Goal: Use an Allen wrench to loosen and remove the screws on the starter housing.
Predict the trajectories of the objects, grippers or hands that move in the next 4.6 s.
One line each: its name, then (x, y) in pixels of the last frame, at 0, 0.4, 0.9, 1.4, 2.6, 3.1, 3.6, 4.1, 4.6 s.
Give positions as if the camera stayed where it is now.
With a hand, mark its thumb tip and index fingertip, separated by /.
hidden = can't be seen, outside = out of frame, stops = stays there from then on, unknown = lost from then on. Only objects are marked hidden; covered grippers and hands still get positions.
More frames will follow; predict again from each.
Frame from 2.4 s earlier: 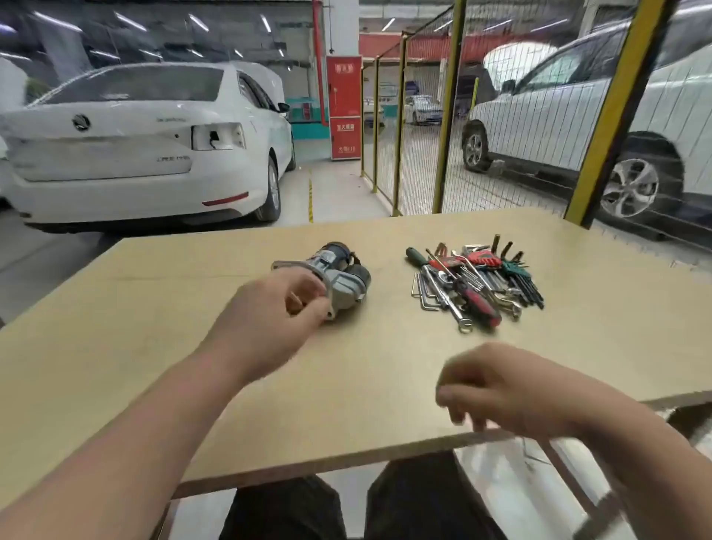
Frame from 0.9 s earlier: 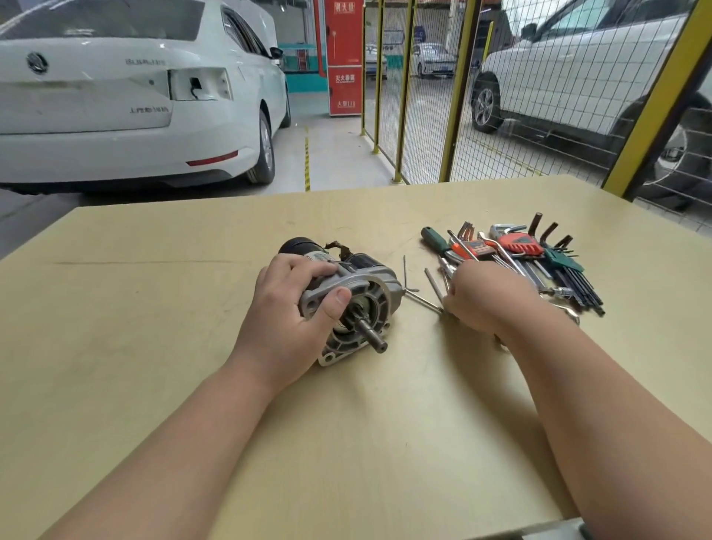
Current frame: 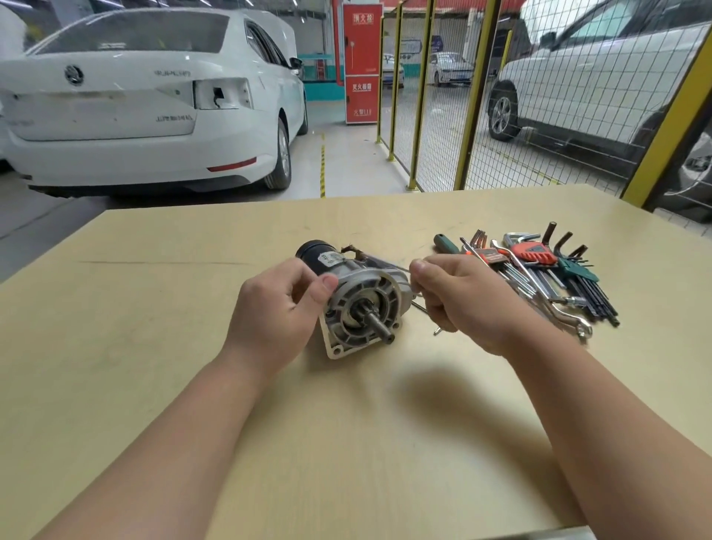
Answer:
starter motor: (350, 298) (371, 261) (372, 258) (350, 288) (357, 281) (362, 283) stops
long silver Allen wrench: (389, 266) (399, 254) (389, 242) hidden (392, 194) (396, 194) (400, 195) (415, 188) (416, 189)
left hand: (331, 272)/(315, 299) (364, 196)/(338, 231) (357, 195)/(335, 231) (361, 181)/(329, 220) (376, 218)/(392, 199) (388, 226)/(397, 228) (379, 207)/(394, 211) (377, 204)/(386, 204) (379, 201)/(381, 206)
right hand: (410, 262)/(416, 298) (418, 237)/(421, 253) (391, 229)/(394, 241) (383, 213)/(388, 232) (392, 158)/(385, 192) (357, 199)/(373, 194) (400, 171)/(407, 164) (393, 183)/(397, 202) (391, 190)/(386, 198)

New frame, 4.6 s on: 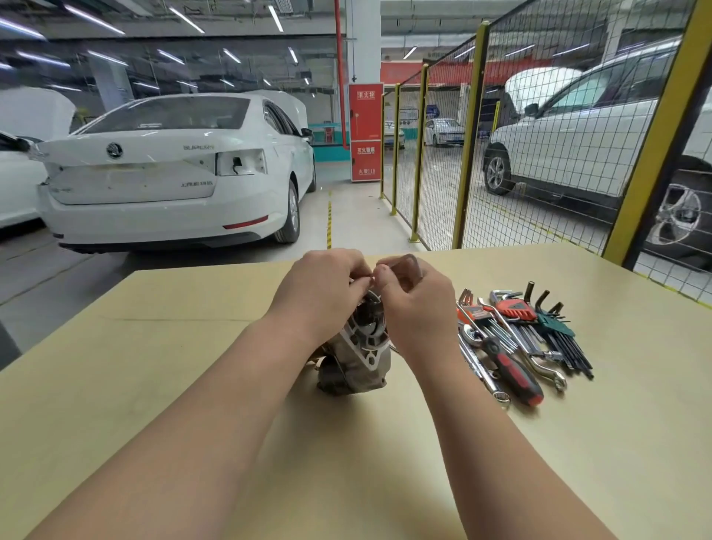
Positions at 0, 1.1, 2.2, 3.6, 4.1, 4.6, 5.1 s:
long silver Allen wrench: (398, 265) (383, 270) (395, 272) (396, 273) (435, 281) (425, 317) (418, 328)
left hand: (369, 274)/(371, 277) (360, 283)/(352, 285) (362, 286)/(370, 269) (359, 286)/(364, 278) (354, 286)/(351, 291) (334, 296)/(345, 280) (332, 293)/(343, 281)
right hand: (379, 266)/(374, 272) (364, 272)/(364, 279) (370, 278)/(369, 282) (375, 278)/(381, 260) (432, 278)/(423, 279) (411, 316)/(410, 318) (393, 330)/(391, 333)

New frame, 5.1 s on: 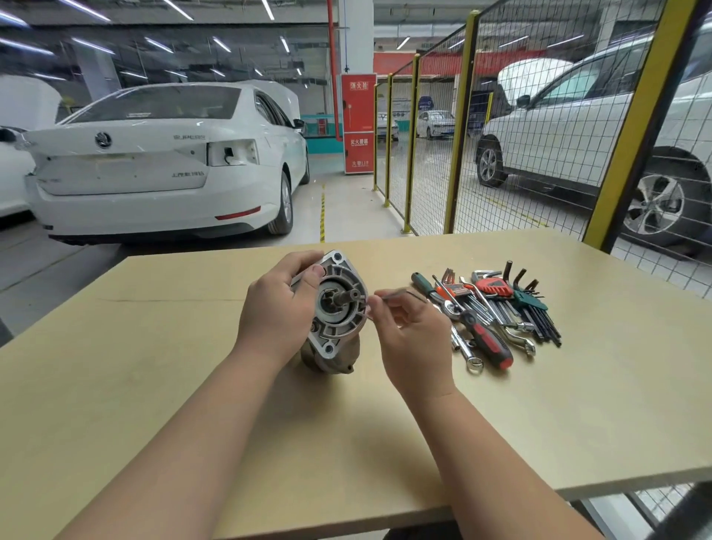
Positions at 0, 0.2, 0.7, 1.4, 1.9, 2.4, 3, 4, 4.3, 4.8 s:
long silver Allen wrench: (395, 295) (389, 298) (394, 299) (390, 306) (391, 298) (388, 298) (379, 300) (381, 307) stops
right hand: (372, 297)/(370, 300) (372, 299)/(369, 299) (370, 297)/(370, 302) (393, 298)/(374, 310) (384, 296)/(367, 300) (388, 272)/(401, 262) (379, 291)/(401, 321) (341, 320)/(409, 319) (359, 294)/(382, 335) (397, 300)/(402, 310)

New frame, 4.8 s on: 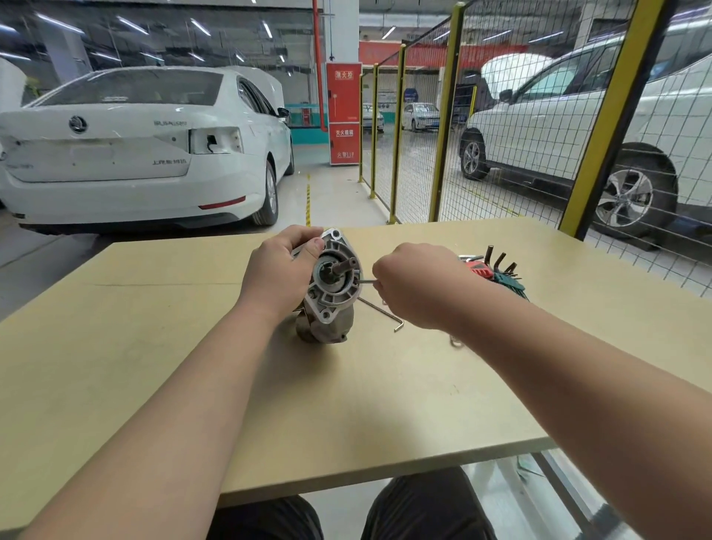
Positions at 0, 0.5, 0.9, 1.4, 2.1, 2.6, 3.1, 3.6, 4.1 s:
starter motor: (327, 286) (325, 287) (325, 288) (326, 288) (325, 288) (324, 288) (314, 293) (311, 296) (291, 339)
left hand: (318, 238)/(326, 234) (314, 240)/(323, 235) (314, 239)/(322, 234) (316, 239)/(325, 234) (316, 239)/(323, 236) (314, 240)/(320, 235) (313, 242)/(313, 236) (307, 254)/(307, 245) (321, 334)/(303, 293)
right hand: (387, 275)/(393, 284) (370, 262)/(365, 293) (373, 282)/(384, 294) (360, 269)/(390, 283) (395, 270)/(404, 286) (392, 283)/(387, 287) (371, 261)/(383, 275) (369, 279)/(376, 282) (351, 302)/(361, 309)

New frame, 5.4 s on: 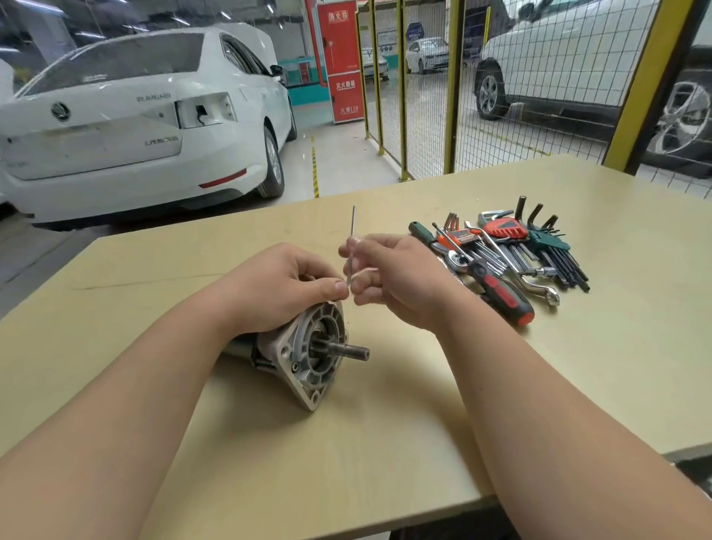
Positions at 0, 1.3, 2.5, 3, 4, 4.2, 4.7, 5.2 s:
starter motor: (295, 351) (280, 353) (275, 356) (276, 356) (273, 360) stops
long silver Allen wrench: (352, 247) (329, 251) (339, 268) (310, 250) (330, 257) (331, 261) (321, 254) (356, 231)
left hand: (352, 285)/(354, 294) (301, 272)/(311, 303) (294, 272)/(307, 306) (295, 272)/(307, 306) (309, 286)/(328, 303) (310, 287)/(327, 305) (308, 290)/(322, 312) (302, 271)/(316, 272)
right hand: (345, 245)/(339, 258) (330, 282)/(335, 297) (334, 293)/(348, 322) (325, 288)/(342, 316) (326, 287)/(351, 321) (327, 291)/(351, 327) (323, 291)/(347, 322) (353, 268)/(356, 300)

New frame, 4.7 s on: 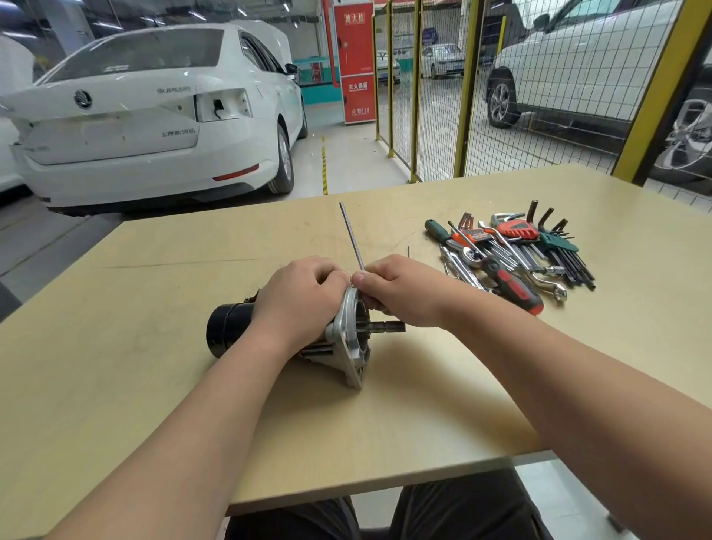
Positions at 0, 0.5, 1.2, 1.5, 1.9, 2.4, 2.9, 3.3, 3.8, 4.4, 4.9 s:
starter motor: (304, 333) (306, 333) (326, 335) (328, 339) (329, 337) (295, 338) (290, 342) (290, 341) (280, 349) (279, 351) (276, 354)
long silver Allen wrench: (353, 239) (387, 219) (393, 286) (399, 286) (409, 278) (390, 287) (383, 287) (379, 288) (368, 285) (366, 299) (360, 305)
left hand: (341, 270)/(350, 292) (337, 253)/(349, 254) (362, 273)/(367, 286) (377, 278)/(374, 290) (384, 277)/(378, 289) (367, 282)/(368, 294) (355, 281)/(374, 298) (359, 279)/(364, 301) (351, 278)/(359, 304) (357, 294)/(362, 316) (355, 294)/(352, 319)
right hand: (352, 274)/(373, 302) (382, 253)/(383, 282) (417, 285)/(444, 290) (413, 283)/(441, 286) (414, 270)/(425, 296) (403, 277)/(410, 311) (397, 283)/(417, 294) (387, 277)/(399, 308) (376, 282)/(391, 289) (367, 297)/(386, 308) (363, 304)/(379, 322)

